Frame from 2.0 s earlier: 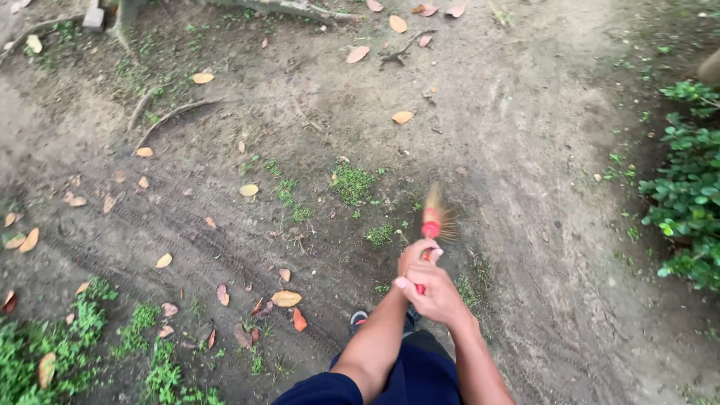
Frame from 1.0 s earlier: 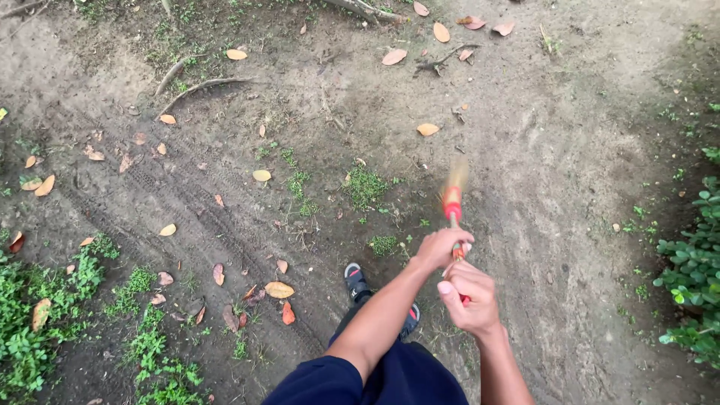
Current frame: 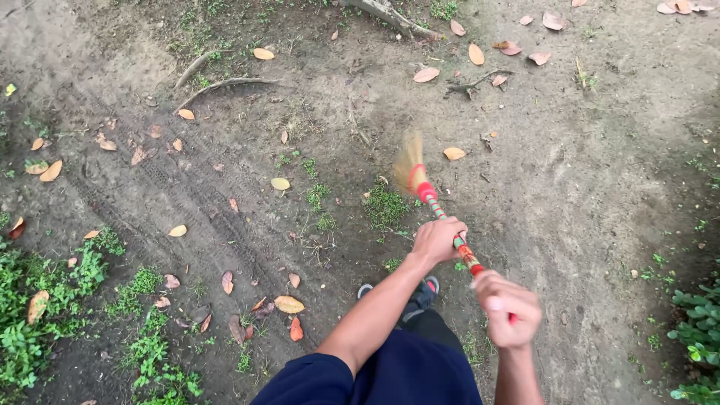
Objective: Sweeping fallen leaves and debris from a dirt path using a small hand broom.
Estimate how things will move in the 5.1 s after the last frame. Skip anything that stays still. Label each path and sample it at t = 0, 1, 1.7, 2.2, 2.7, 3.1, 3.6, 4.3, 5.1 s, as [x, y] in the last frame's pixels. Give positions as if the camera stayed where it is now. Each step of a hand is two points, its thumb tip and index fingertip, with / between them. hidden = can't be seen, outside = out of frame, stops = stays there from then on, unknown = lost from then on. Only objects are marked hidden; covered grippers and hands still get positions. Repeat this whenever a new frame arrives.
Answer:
straw broom with red handle: [439, 213] [344, 186] [274, 242] [205, 309] outside outside [221, 371] outside outside
large yellow-orange leaf: [289, 304] [289, 304] [289, 304] [289, 304] [289, 304] [289, 304] [182, 403] [124, 242] [124, 242]
left hand: [461, 244]/[461, 235] [379, 205]/[373, 194] [313, 247]/[311, 241] [265, 270]/[257, 271] [248, 390]/[242, 387] [276, 390]/[263, 389] [258, 321]/[245, 320] [255, 398]/[225, 399] outside
right hand: [490, 297]/[491, 309] [415, 213]/[418, 228] [309, 255]/[323, 260] [261, 291]/[277, 296] [205, 400]/[232, 394] outside [249, 379]/[258, 356] outside outside

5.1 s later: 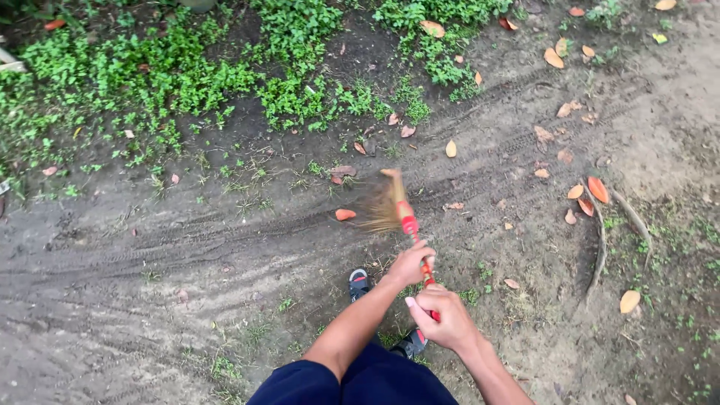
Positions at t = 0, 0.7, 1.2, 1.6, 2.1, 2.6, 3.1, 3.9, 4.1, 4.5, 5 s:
straw broom with red handle: [416, 240] [371, 205] [380, 216] [406, 180] [342, 218] [409, 176] [420, 204] [353, 174] [332, 170] [413, 151] [487, 109]
small red-orange leaf: [345, 214] [345, 214] [347, 206] [374, 177] [374, 177] [374, 177] [381, 176] [527, 117] stops
left hand: [428, 270]/[432, 256] [413, 232]/[418, 222] [406, 241]/[411, 235] [424, 211]/[431, 203] [377, 234]/[383, 225] [431, 206]/[444, 193] [444, 232]/[453, 220] [386, 199]/[392, 183] [365, 191]/[368, 179] [437, 183]/[443, 172] [510, 149]/[518, 140]
right hand: [410, 305]/[431, 316] [448, 235]/[450, 258] [392, 258]/[415, 273] [376, 269]/[405, 272] [419, 212]/[413, 238] [412, 231]/[418, 243] [443, 239]/[450, 253] [420, 186]/[417, 205] [392, 175]/[395, 193] [439, 167]/[448, 182] [486, 139]/[499, 155]

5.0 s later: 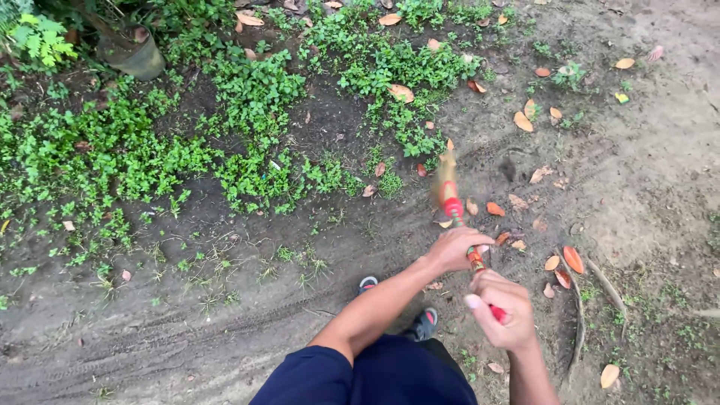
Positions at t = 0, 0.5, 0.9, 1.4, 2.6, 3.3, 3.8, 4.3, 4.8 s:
straw broom with red handle: [460, 227] [354, 236] [430, 224] [452, 198] [539, 193] [354, 192] [500, 176] [470, 142] [440, 159]
left hand: [484, 252]/[491, 243] [387, 254]/[391, 242] [442, 247]/[443, 240] [467, 228]/[480, 220] [539, 223]/[547, 212] [382, 212]/[390, 202] [507, 209]/[512, 202] [492, 193]/[513, 171] [452, 194]/[467, 182]
right hand: [468, 297]/[482, 311] [443, 254]/[440, 273] [446, 259]/[452, 274] [466, 269]/[480, 284] [495, 251]/[518, 268] [409, 206]/[417, 221] [476, 207]/[489, 222] [539, 192]/[528, 200] [488, 185]/[483, 196]

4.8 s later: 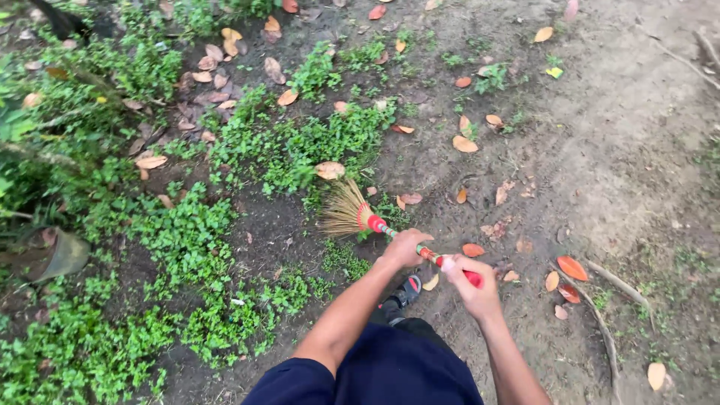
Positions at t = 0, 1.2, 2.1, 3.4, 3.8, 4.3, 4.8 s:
straw broom with red handle: [396, 235] [355, 236] [380, 207] [369, 205] [423, 188] [385, 154] [412, 134]
large speckled peach leaf: [330, 170] [330, 170] [330, 170] [330, 170] [475, 150] [503, 149] [503, 149]
left hand: [422, 255]/[432, 238] [387, 254]/[395, 240] [419, 243]/[428, 221] [402, 221]/[405, 209] [430, 217]/[438, 210] [414, 177]/[419, 168] [426, 169]/[430, 162]
right hand: [450, 265]/[449, 276] [398, 266]/[402, 281] [435, 302]/[437, 309] [423, 245]/[416, 256] [348, 276]/[376, 285] [413, 239]/[423, 253] [376, 213]/[396, 219]

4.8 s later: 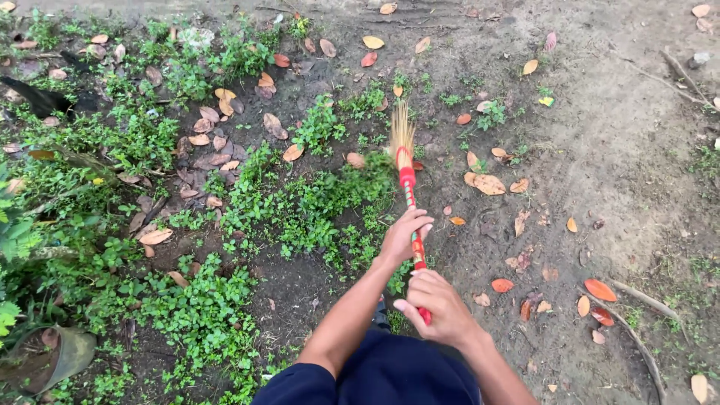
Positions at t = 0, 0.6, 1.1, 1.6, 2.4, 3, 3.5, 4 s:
straw broom with red handle: [412, 206] [397, 190] [452, 146] [451, 164] [431, 175] [430, 151] [401, 180] [450, 203]
left hand: [429, 230]/[431, 222] [424, 219]/[427, 212] [469, 194]/[471, 178] [459, 198]/[466, 192] [446, 197]/[451, 185] [452, 179]/[456, 167] [428, 205]/[427, 197] [464, 227]/[470, 219]
right hand: [397, 305]/[419, 308] [496, 210]/[477, 227] [489, 229]/[484, 239] [451, 216]/[467, 231] [469, 208]/[468, 216] [488, 181]/[481, 203] [453, 193]/[458, 215] [433, 284]/[466, 280]

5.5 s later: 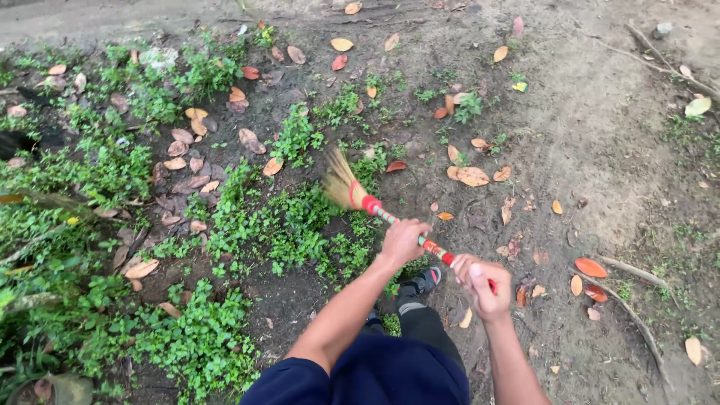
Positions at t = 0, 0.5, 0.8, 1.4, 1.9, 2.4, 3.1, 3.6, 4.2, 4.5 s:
straw broom with red handle: [394, 222] [499, 220] [481, 224] [473, 210] [530, 224] [630, 263] [604, 292] [672, 275] outside outside
large speckled peach leaf: [472, 177] [472, 177] [472, 177] [472, 177] [472, 177] [603, 203] [596, 198] stops
left hand: [422, 248]/[429, 234] [503, 247]/[509, 239] [504, 262]/[515, 245] [486, 240]/[495, 231] [541, 267]/[555, 260] [609, 292]/[622, 288] [602, 327]/[613, 330] [647, 326]/[660, 323] [660, 384]/[693, 388] outside
right hand: [473, 269]/[471, 289] [483, 292]/[501, 307] [587, 295]/[571, 312] [524, 245]/[516, 262] [664, 304]/[631, 322] [621, 302]/[633, 325] outside outside outside outside

